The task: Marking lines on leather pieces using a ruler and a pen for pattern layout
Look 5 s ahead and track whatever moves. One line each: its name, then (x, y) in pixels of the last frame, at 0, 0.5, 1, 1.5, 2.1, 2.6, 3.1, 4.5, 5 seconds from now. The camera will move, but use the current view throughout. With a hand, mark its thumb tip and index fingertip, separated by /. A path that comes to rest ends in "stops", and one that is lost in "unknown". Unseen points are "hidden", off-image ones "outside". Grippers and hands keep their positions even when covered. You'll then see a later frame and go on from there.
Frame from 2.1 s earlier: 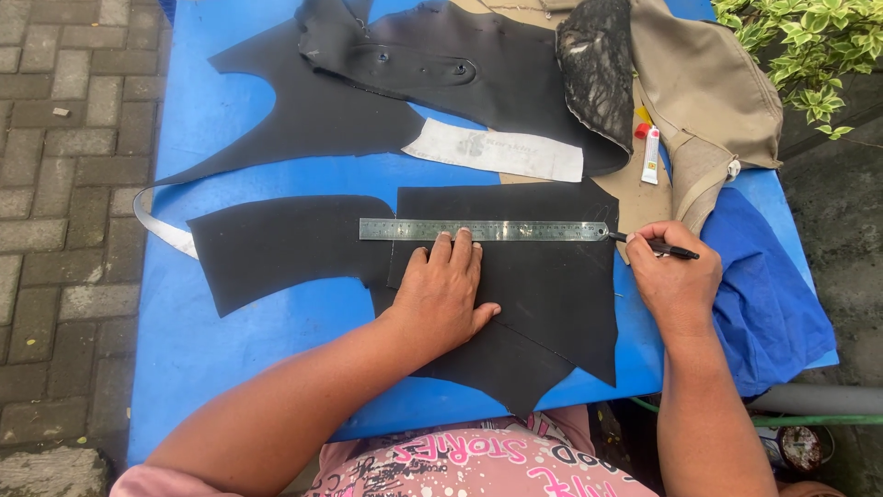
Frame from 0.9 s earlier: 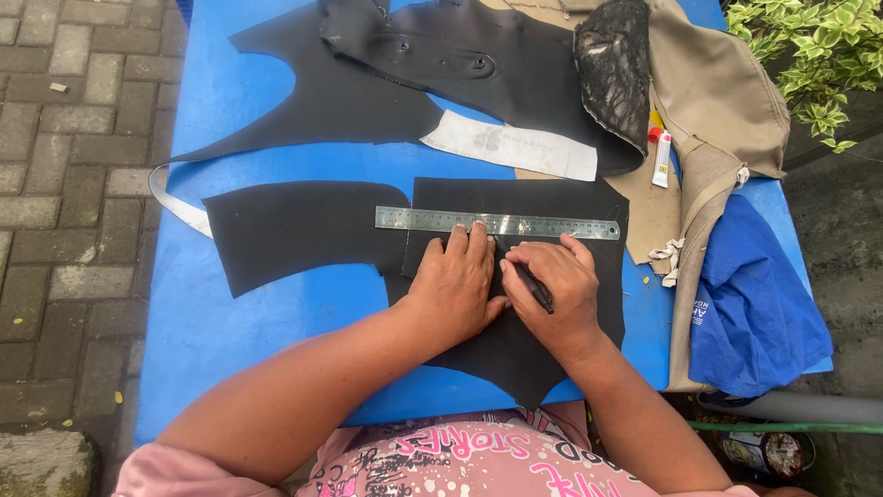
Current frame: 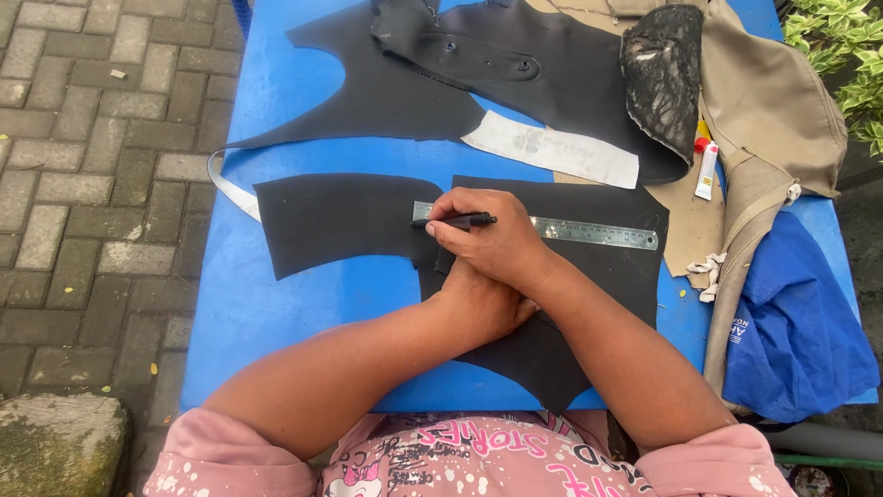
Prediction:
black pen: (458, 221) (591, 228) (580, 211) (694, 226) (708, 237) (653, 233) (670, 232) (712, 228) (629, 215)
left hand: (549, 297)/(514, 269) (542, 314)/(528, 263) (548, 307)/(524, 238) (542, 294)/(524, 233) stops
right hand: (432, 226)/(432, 222) (561, 230)/(561, 228) (551, 211)/(555, 205) (663, 219)/(667, 217) (691, 234)/(693, 235) (619, 228)/(624, 224) (633, 227)/(638, 221) (689, 231)/(693, 229) (621, 209)/(629, 216)

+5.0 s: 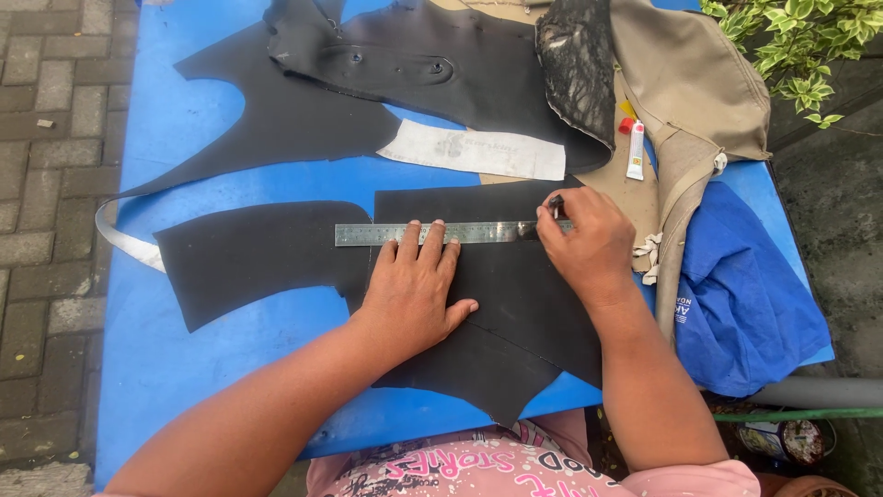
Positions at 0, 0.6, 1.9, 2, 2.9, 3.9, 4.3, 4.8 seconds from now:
black pen: (555, 211) (503, 220) (391, 187) (411, 182) (645, 196) (566, 225) (593, 215) (622, 210)
right hand: (547, 206)/(554, 213) (492, 211)/(496, 216) (366, 207)/(365, 194) (389, 201)/(387, 188) (617, 204)/(621, 194) (532, 232)/(538, 222) (563, 227)/(567, 217) (597, 222)/(596, 212)

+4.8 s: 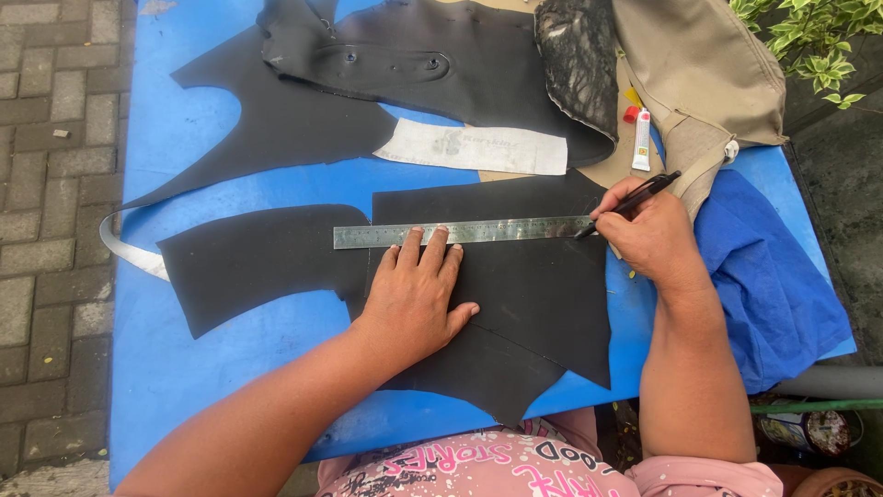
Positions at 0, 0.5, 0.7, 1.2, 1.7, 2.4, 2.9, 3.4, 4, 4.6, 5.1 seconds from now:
black pen: (628, 203) (498, 193) (391, 190) (498, 183) (553, 179) (612, 171) (641, 172) (636, 182) (520, 199) (365, 220) (463, 216)
left hand: (476, 307)/(455, 251) (462, 296)/(426, 236) (462, 294)/(422, 242) (463, 292)/(424, 242) (469, 289)/(426, 232) (465, 292)/(424, 240) (464, 290)/(418, 248) (462, 287)/(419, 240) (473, 318)/(439, 266) (477, 326)/(437, 289) (480, 329)/(449, 262)
right hand: (602, 216)/(601, 205) (471, 207)/(480, 185) (368, 208)/(375, 186) (479, 193)/(480, 180) (530, 194)/(536, 187) (587, 189)/(588, 182) (629, 195)/(620, 193) (629, 199)/(624, 202) (481, 211)/(497, 194) (339, 229)/(340, 223) (440, 227)/(440, 215)

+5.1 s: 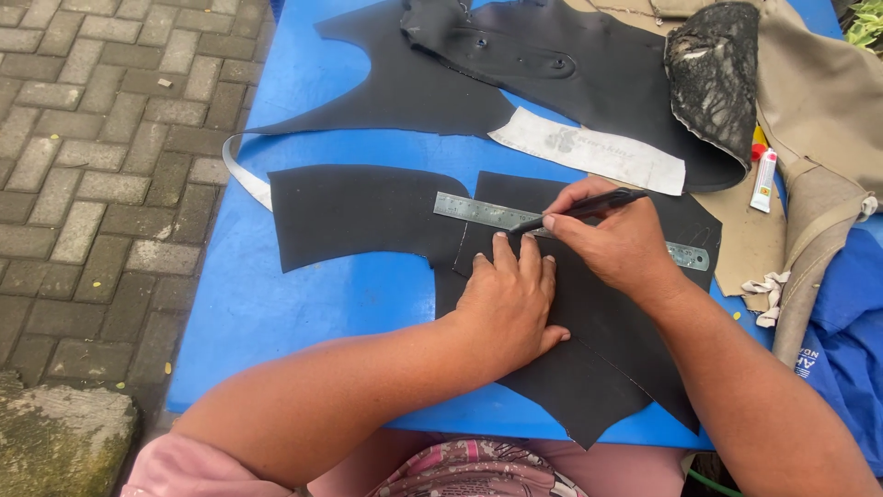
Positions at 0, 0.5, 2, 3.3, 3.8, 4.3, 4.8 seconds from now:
black pen: (577, 211) (777, 250) (757, 206) (664, 230) (756, 228) (782, 226) (597, 183)
steel ruler: (568, 231) (571, 231) (562, 231) stops
left hand: (564, 334)/(543, 258) (497, 226)/(513, 216) (495, 215)/(489, 227) (489, 224)/(490, 219) (467, 227)/(480, 234) (469, 227)/(483, 231) (551, 300)/(518, 236)
right hand: (548, 218)/(552, 205) (738, 256)/(742, 252) (719, 211)/(731, 205) (623, 235)/(637, 222) (720, 237)/(723, 235) (754, 243)/(750, 235) (559, 185)/(576, 173)

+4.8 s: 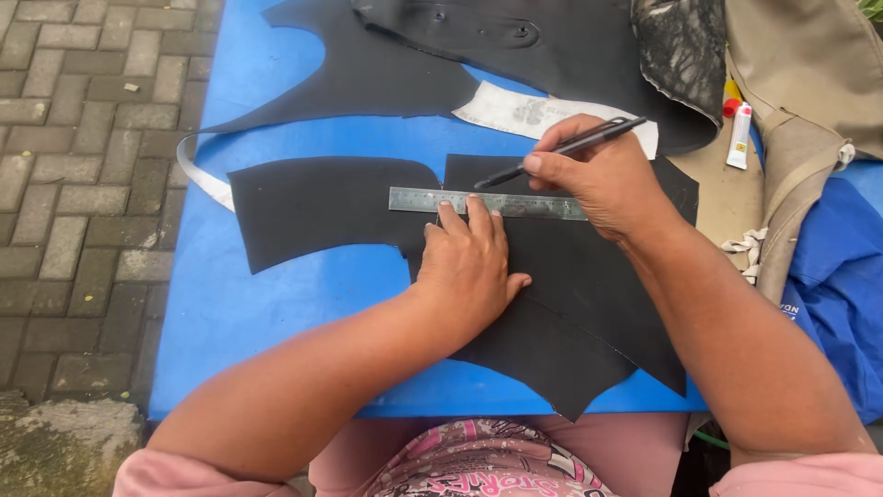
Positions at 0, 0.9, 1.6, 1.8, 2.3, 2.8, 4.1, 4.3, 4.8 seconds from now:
black pen: (560, 153) (664, 156) (720, 171) (673, 181) (616, 198) (657, 195) (744, 160) (655, 157) (442, 147)
right hand: (522, 159)/(539, 144) (630, 164)/(641, 161) (686, 186)/(690, 180) (673, 191)/(664, 194) (575, 205)/(591, 198) (615, 202)/(626, 196) (701, 160)/(712, 158) (624, 165)/(638, 142) (417, 158)/(427, 144)

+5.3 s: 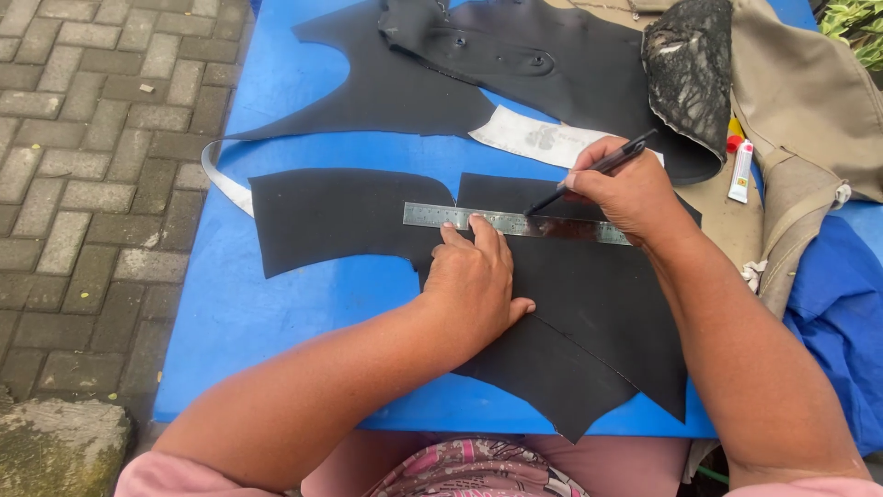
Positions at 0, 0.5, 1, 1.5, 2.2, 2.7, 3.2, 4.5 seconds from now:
black pen: (590, 173) (720, 191) (722, 202) (638, 220) (561, 242) (570, 239) (599, 239) (713, 202)
left hand: (531, 304)/(492, 235) (538, 305)/(505, 229) (530, 297)/(505, 231) (431, 208)/(434, 192) (439, 222)/(442, 205) (436, 226)/(448, 204) stops
right hand: (566, 180)/(571, 169) (700, 200)/(701, 196) (709, 217)/(703, 211) (620, 225)/(626, 228) (548, 240)/(546, 237) (563, 242)/(552, 238) (590, 240)/(581, 240) (705, 203)/(694, 204)

